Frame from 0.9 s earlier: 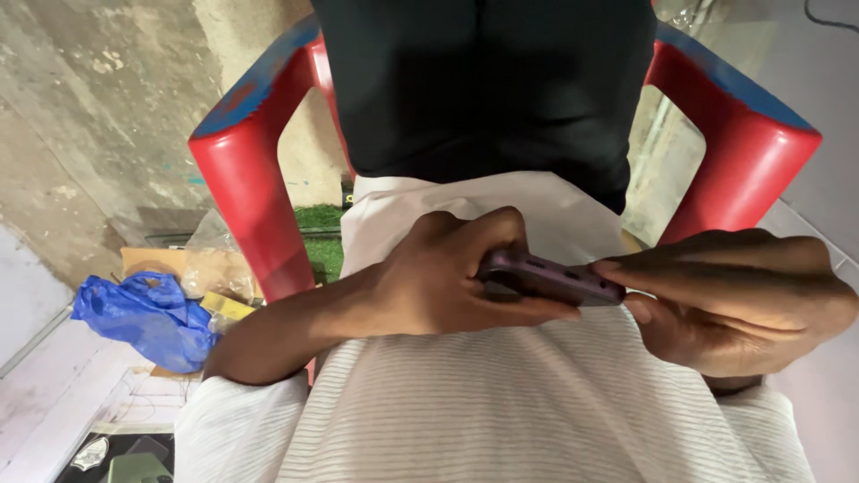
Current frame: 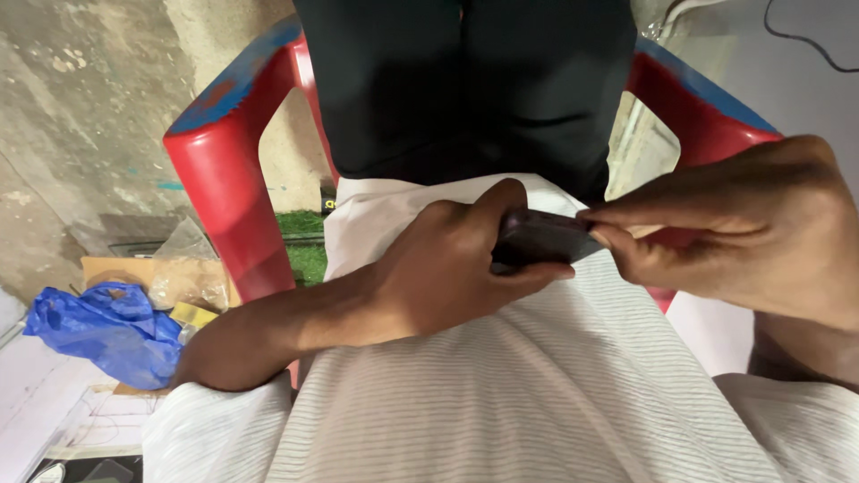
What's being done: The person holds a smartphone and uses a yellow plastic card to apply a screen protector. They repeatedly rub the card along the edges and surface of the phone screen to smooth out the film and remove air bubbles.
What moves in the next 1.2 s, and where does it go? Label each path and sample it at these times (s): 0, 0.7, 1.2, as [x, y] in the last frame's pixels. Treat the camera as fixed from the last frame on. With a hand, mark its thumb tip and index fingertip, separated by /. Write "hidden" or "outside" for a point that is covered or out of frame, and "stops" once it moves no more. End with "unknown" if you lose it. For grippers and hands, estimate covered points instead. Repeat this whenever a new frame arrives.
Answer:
dark smartphone: [545, 239] [485, 224] [516, 188]
left hand: [558, 279]/[520, 226] [525, 240]/[485, 195] [384, 153]/[403, 144]
right hand: [602, 227]/[607, 208] [574, 203]/[580, 177] [580, 218]/[605, 167]

